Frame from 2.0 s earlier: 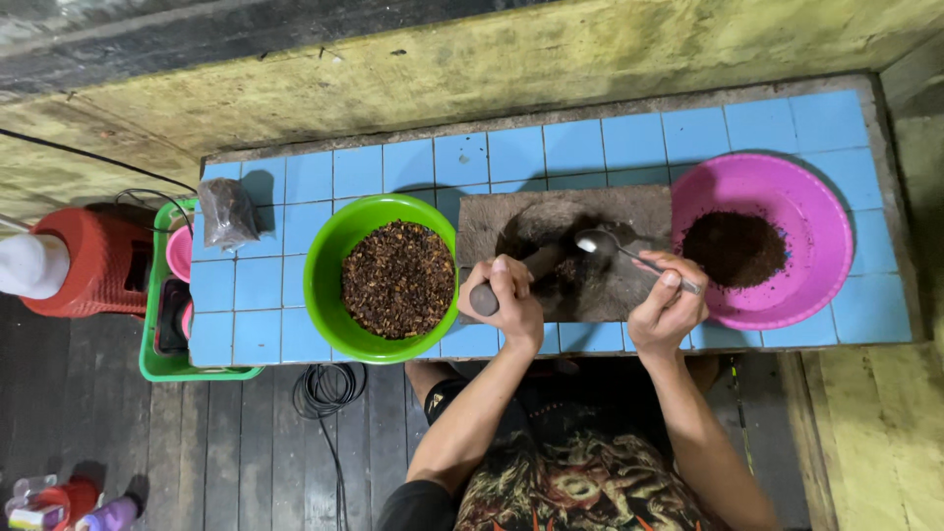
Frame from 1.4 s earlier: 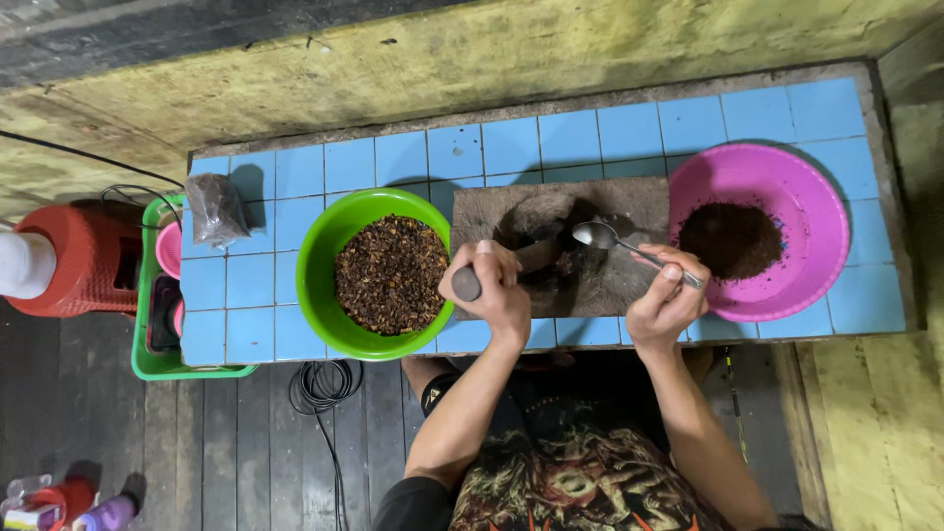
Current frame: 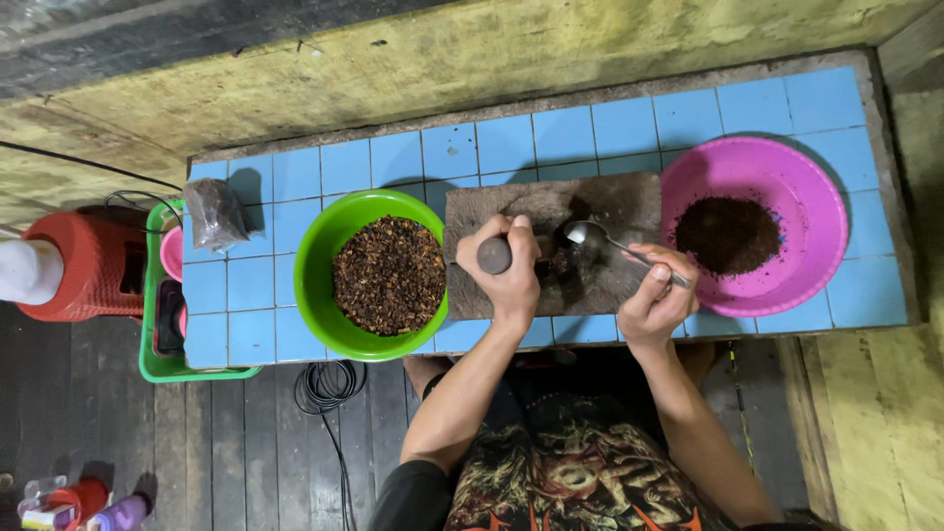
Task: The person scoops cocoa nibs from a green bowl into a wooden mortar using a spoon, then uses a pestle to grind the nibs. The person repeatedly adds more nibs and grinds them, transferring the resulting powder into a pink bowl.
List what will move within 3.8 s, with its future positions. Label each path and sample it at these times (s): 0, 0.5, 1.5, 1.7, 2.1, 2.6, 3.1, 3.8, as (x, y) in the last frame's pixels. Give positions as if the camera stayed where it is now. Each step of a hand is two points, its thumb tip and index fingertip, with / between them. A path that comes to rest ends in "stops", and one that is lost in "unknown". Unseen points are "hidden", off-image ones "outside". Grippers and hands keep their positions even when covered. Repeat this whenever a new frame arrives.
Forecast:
left hand: (520, 216)/(530, 260) (536, 212)/(533, 253) (496, 215)/(492, 256) (499, 224)/(493, 265) (519, 237)/(519, 277) (506, 220)/(505, 260) (501, 225)/(499, 269) (505, 235)/(508, 275)

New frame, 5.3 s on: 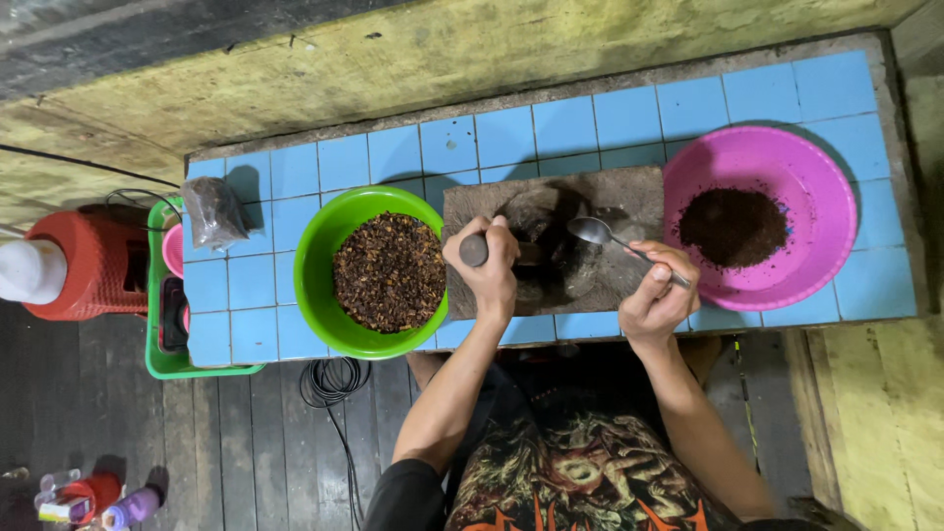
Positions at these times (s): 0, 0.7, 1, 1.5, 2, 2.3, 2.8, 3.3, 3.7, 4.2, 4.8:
left hand: (503, 220)/(507, 259) (492, 217)/(499, 260) (507, 221)/(518, 261) (492, 221)/(506, 260) (484, 226)/(496, 266) (510, 230)/(524, 266) (501, 234)/(509, 276) (501, 242)/(508, 279) (496, 234)/(509, 271) (505, 231)/(518, 269) (540, 227)/(529, 256)

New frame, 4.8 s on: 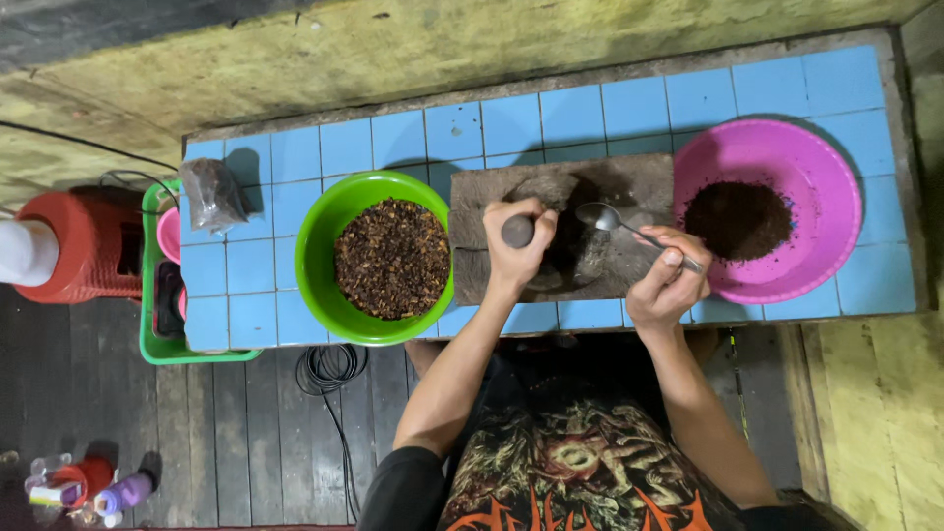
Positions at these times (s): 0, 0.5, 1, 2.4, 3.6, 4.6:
wooden pestle: (533, 239) (523, 239) (512, 243) (510, 232) (519, 237) (532, 239)
left hand: (552, 211)/(540, 241) (532, 210)/(531, 243) (492, 213)/(501, 255) (502, 203)/(511, 241) (504, 200)/(518, 236) (544, 206)/(546, 245)

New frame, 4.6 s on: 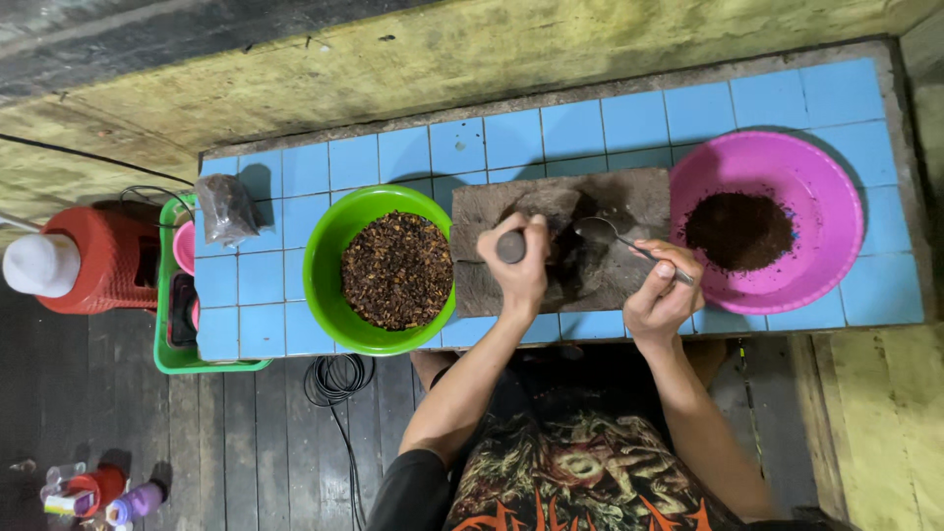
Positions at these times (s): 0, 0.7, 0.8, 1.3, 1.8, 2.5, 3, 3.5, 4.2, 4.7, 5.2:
wooden pestle: (529, 249) (523, 258) (520, 254) (519, 253) (513, 248) (526, 248) (516, 242) (505, 226) (503, 225) (510, 234) (483, 257)
left hand: (541, 218)/(543, 255) (529, 230)/(535, 268) (524, 223)/(528, 261) (519, 221)/(530, 257) (501, 213)/(510, 257) (529, 213)/(535, 249) (511, 195)/(514, 236) (496, 178)/(494, 212) (491, 172)/(482, 205) (515, 197)/(512, 229) (439, 241)/(441, 269)

